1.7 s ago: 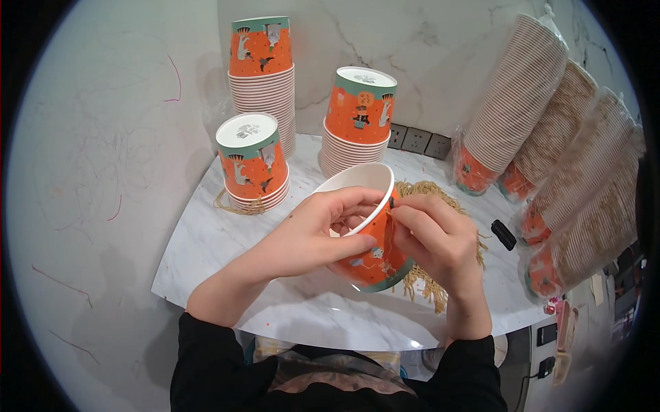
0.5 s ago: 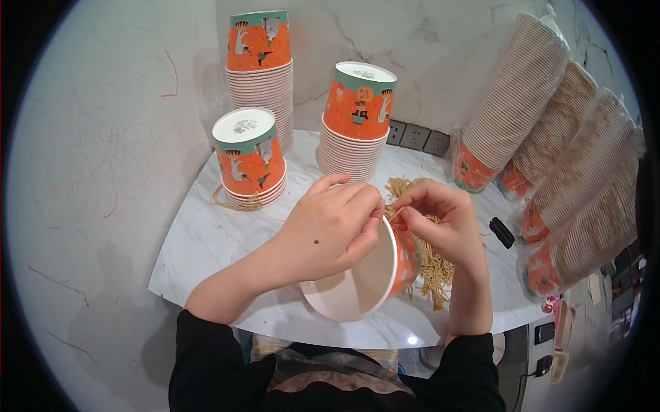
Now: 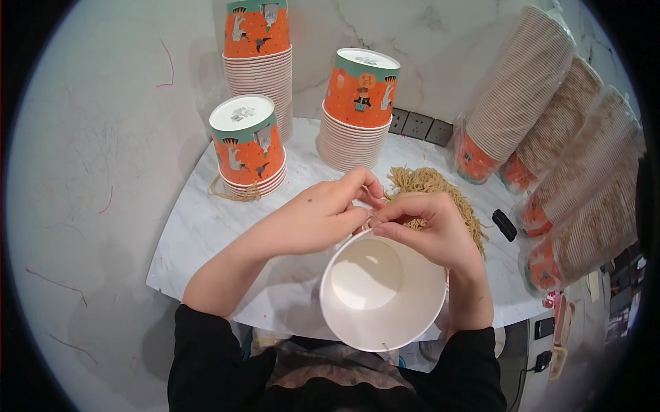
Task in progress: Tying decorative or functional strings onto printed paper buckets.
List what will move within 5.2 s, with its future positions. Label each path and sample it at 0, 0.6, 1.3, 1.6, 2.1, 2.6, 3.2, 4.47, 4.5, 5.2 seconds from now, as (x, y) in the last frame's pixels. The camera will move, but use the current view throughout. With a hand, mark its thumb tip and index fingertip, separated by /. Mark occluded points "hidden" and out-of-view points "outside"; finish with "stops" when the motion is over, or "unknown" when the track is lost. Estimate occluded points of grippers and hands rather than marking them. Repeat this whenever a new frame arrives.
orange printed paper bucket: (384, 285) (387, 282) (378, 270) (376, 267) (370, 265) (364, 263) (364, 261) (359, 263) stops
tan twine string: (369, 218) (363, 220) (345, 263) (328, 268) (327, 265) (328, 255) (328, 256) (333, 253) stops
left hand: (358, 210)/(366, 199) (361, 211)/(352, 209) (375, 209)/(380, 177) (353, 217)/(353, 202) (367, 211)/(355, 204) (360, 205)/(353, 200) (353, 204)/(353, 200) (366, 192)/(362, 194) (366, 191)/(362, 193) (355, 204)/(356, 200)
right hand: (379, 229)/(378, 221) (376, 228)/(375, 220) (379, 209)/(379, 207) (382, 199)/(382, 198) (378, 195)/(379, 188) (371, 203)/(369, 196) (373, 201)/(376, 187) (364, 206)/(373, 198) (364, 206)/(372, 198) (368, 212)/(370, 202)

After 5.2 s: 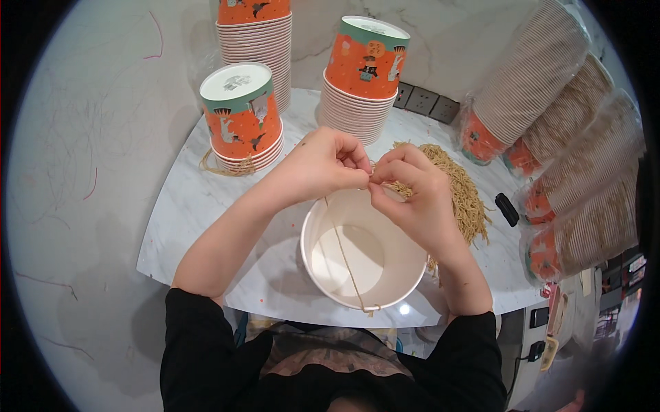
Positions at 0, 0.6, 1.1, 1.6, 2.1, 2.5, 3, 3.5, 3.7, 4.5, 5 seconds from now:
left hand: (361, 179)/(361, 175) (365, 165)/(368, 159) (375, 160)/(374, 155) (378, 159)/(375, 153) (364, 163)/(365, 158) (359, 174)/(363, 175) (368, 172)/(362, 173) (368, 170)/(363, 171) (370, 168)/(363, 172) (371, 174)/(371, 162) (359, 168)/(364, 163)
right hand: (375, 188)/(379, 178) (380, 177)/(384, 167) (388, 159)/(387, 155) (387, 159)/(385, 157) (384, 161)/(380, 162) (381, 165)/(376, 169) (377, 168)/(375, 168) (372, 176)/(373, 158) (374, 180)/(377, 157) (379, 175)/(381, 166) (384, 173)/(384, 165)

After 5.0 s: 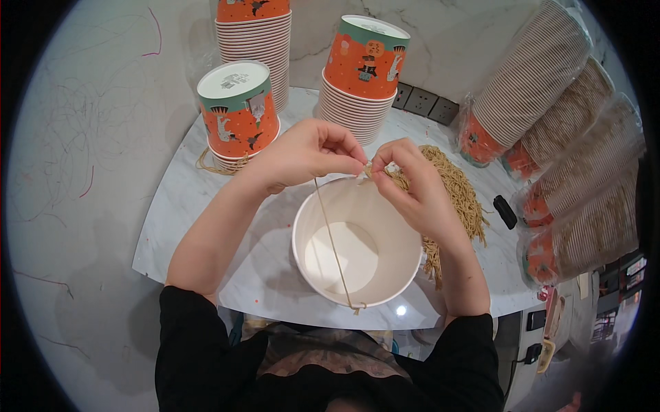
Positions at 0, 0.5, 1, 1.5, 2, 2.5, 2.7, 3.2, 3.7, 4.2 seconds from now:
left hand: (356, 168)/(361, 164) (359, 169)/(366, 165) (355, 165)/(359, 159) (363, 169)/(363, 170) (355, 175)/(353, 172) (350, 184)/(341, 170) (361, 180)/(355, 163) (358, 173)/(355, 171) (351, 164)/(348, 168) (349, 173)/(350, 161)
right hand: (381, 175)/(382, 166) (370, 177)/(374, 174) (373, 175)/(376, 174) (372, 176)/(375, 172) (376, 170)/(380, 167) (377, 166)/(377, 167) (379, 165)/(379, 166) (381, 164)/(378, 167) (374, 169)/(373, 171) (362, 186)/(370, 177)

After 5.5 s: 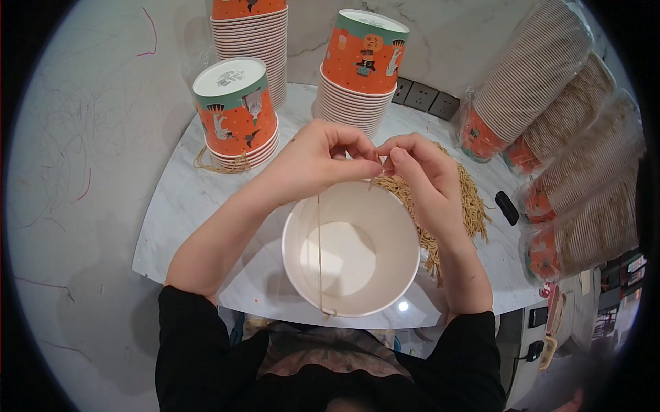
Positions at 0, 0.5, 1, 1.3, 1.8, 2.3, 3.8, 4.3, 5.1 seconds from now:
orange printed paper bucket: (351, 248) (354, 249) (355, 252) (353, 252) (355, 250) (357, 251) (315, 244) (307, 255) (306, 258)
tan twine string: (319, 233) (325, 227) (331, 230) (333, 231) (336, 228) (330, 232) (267, 232) (268, 233) (279, 237)
left hand: (377, 171)/(374, 169) (367, 148)/(369, 150) (364, 149)/(359, 150) (362, 149)/(359, 149) (365, 141)/(367, 142) (375, 154)/(370, 146) (337, 188)/(325, 175) (341, 202)/(331, 192) (344, 176)/(336, 177)
right hand: (385, 164)/(385, 157) (371, 172)/(376, 168) (373, 175)/(375, 168) (372, 175)/(374, 170) (375, 154)/(372, 152) (373, 169)/(373, 166) (360, 190)/(357, 184) (358, 197)/(353, 194) (350, 199)/(339, 195)

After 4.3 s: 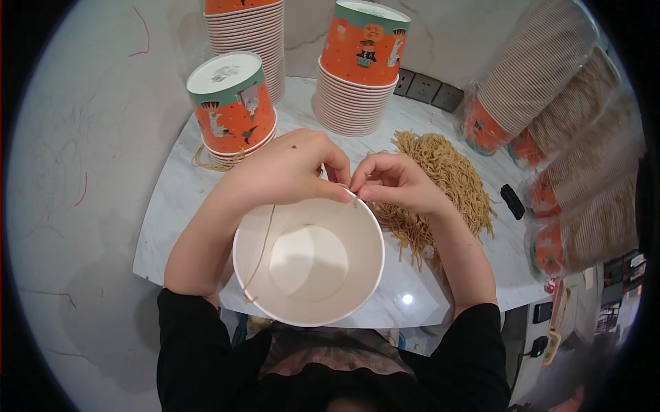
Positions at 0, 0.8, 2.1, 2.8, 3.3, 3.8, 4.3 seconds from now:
tan twine string: (268, 233) (280, 238) (286, 238) (284, 229) (283, 230) (278, 234) (279, 258)
left hand: (344, 200)/(333, 189) (346, 173)/(338, 174) (346, 186)/(344, 190) (344, 183)/(341, 186) (346, 183)/(340, 188) (337, 186)/(341, 185) (310, 254)/(335, 223)
right hand: (361, 194)/(357, 190) (353, 196)/(341, 192) (344, 206)/(344, 192) (349, 196)/(346, 188) (348, 197)/(348, 191) (353, 194)/(348, 185) (418, 272)/(381, 249)

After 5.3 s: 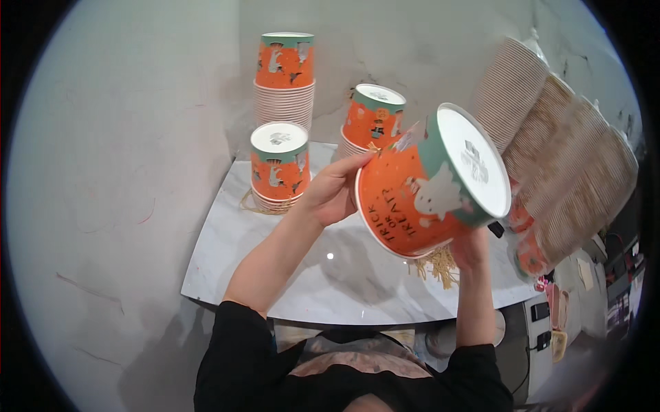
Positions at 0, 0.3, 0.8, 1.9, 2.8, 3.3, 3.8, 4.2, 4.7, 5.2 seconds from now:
orange printed paper bucket: (431, 185) (406, 142) (305, 101) (278, 152) stops
tan twine string: (349, 228) (355, 215) hidden hidden hidden hidden hidden hidden hidden hidden
orange printed paper bucket: (373, 117) (373, 117) (373, 117) (373, 117) (375, 118) (376, 112) (381, 86) (360, 166) (355, 211) (354, 218)
left hand: (361, 153)/(386, 153) (343, 141)/(362, 140) (230, 116)/(240, 129) (250, 139)/(247, 150) (234, 148)/(219, 160) (271, 164)/(238, 136) (343, 153)/(323, 109) (347, 165)/(349, 150) (366, 196)/(370, 178) (371, 226)/(381, 208)
right hand: (463, 210)/(453, 186) (422, 209)/(443, 136) (319, 122)/(347, 83) (267, 167)/(310, 123) (372, 110)/(390, 95) (378, 99)/(393, 93) (425, 106)/(435, 98) (420, 188)/(420, 188) (435, 215)/(430, 209) (448, 206)/(452, 203)

